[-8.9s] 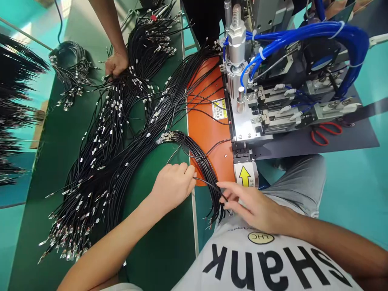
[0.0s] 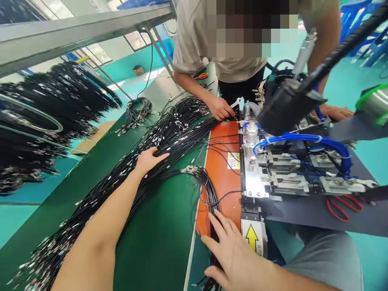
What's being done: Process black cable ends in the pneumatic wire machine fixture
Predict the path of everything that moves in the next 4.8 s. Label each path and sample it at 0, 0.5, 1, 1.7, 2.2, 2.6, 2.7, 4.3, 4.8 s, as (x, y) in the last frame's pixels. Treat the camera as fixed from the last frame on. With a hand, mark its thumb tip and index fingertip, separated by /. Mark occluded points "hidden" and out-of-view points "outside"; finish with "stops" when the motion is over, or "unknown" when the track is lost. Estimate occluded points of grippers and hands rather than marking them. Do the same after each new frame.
small bundle of black cables: (213, 206) (213, 206) (208, 211) (205, 214) (206, 214) (208, 209) (207, 208) hidden hidden
large bundle of black cables: hidden (130, 171) (123, 169) (141, 158) (138, 151) (149, 143) hidden (159, 138) (145, 148)
right hand: (209, 274)/(203, 239) (205, 258)/(194, 237) (201, 236)/(195, 218) (203, 238)/(193, 218) (206, 242)/(194, 218) (212, 240)/(197, 216) (210, 240)/(197, 216) unknown

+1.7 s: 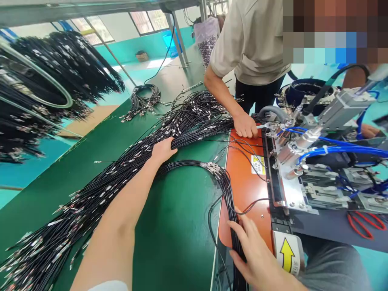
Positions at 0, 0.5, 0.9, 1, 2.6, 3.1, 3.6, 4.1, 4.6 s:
small bundle of black cables: (233, 220) (232, 219) (231, 213) (230, 213) hidden hidden (230, 212) (232, 212) (236, 225)
large bundle of black cables: (159, 150) (157, 141) (168, 134) hidden (179, 129) (163, 139) (145, 149) stops
black cable: hidden hidden hidden hidden hidden hidden (201, 113) (152, 100) (156, 109)
left hand: (179, 146)/(176, 138) (196, 131)/(195, 119) (220, 120)/(218, 114) unknown

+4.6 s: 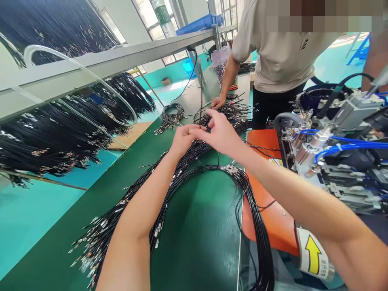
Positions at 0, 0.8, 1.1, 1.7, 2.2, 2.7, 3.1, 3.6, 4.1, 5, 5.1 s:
small bundle of black cables: (258, 222) (258, 222) (258, 222) (258, 222) (258, 222) (258, 222) (258, 222) (258, 222) (258, 222) (254, 207) (252, 208)
black cable: (199, 121) (223, 146) (223, 141) (224, 124) (201, 143) (199, 147) (201, 137) (202, 130) (200, 123) hidden hidden
left hand: (202, 129)/(204, 130) (233, 164)/(236, 163) (230, 152)/(235, 147) (213, 155)/(215, 158) (199, 145)/(197, 147) (195, 140)/(197, 146) (208, 141)/(209, 145) (214, 144)/(210, 136) (206, 132)/(204, 131) (181, 154)/(176, 149) (183, 151)/(178, 146)
right hand: (200, 130)/(206, 121) (221, 121)/(216, 125) (219, 130)/(224, 128) (230, 119)/(220, 124) (209, 129)/(210, 139) (204, 145)/(208, 151) (201, 135)/(204, 139) (199, 126)/(201, 131) unknown

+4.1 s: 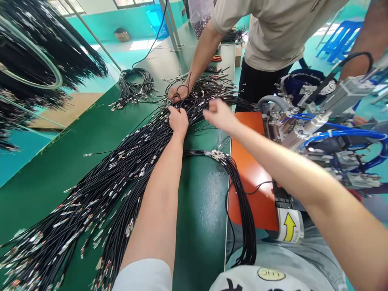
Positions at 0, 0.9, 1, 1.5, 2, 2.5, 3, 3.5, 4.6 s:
small bundle of black cables: (243, 202) (239, 194) (237, 195) (244, 195) (242, 200) (231, 198) (231, 201) stops
large bundle of black cables: (145, 150) (133, 144) (140, 141) (148, 140) stops
black cable: hidden hidden hidden hidden hidden hidden (248, 232) (299, 224) (284, 224)
left hand: (186, 112)/(184, 110) (153, 140)/(146, 133) (155, 137)/(147, 129) (214, 146)/(212, 140) (264, 224)/(252, 203) (254, 219)/(248, 207) (268, 229)/(268, 224) (290, 227)/(281, 228) (320, 229)/(324, 226)

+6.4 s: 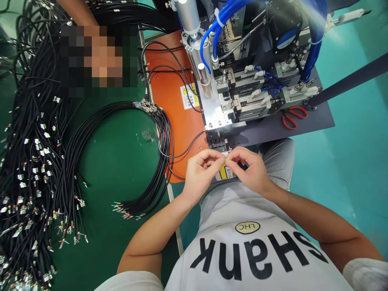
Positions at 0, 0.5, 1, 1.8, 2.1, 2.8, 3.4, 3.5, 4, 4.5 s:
black cable: (181, 179) (181, 179) (182, 179) (183, 180) (182, 181) (182, 180) (180, 178) (179, 178) (177, 162) (177, 160)
left hand: (226, 159)/(223, 160) (226, 161)/(224, 163) (226, 163)/(225, 162) (226, 163)/(225, 165) (226, 163)/(225, 166) (225, 163)/(225, 164) (218, 166)/(220, 161) (214, 163)/(219, 158) (214, 147)/(221, 141) (213, 145)/(221, 139)
right hand: (227, 162)/(229, 163) (229, 159)/(229, 162) (229, 160)/(229, 162) (228, 163)/(230, 163) (227, 162)/(229, 164) (227, 163)/(227, 162) (232, 156)/(232, 160) (231, 151)/(232, 155) (226, 137)/(228, 140) (226, 135)/(228, 139)

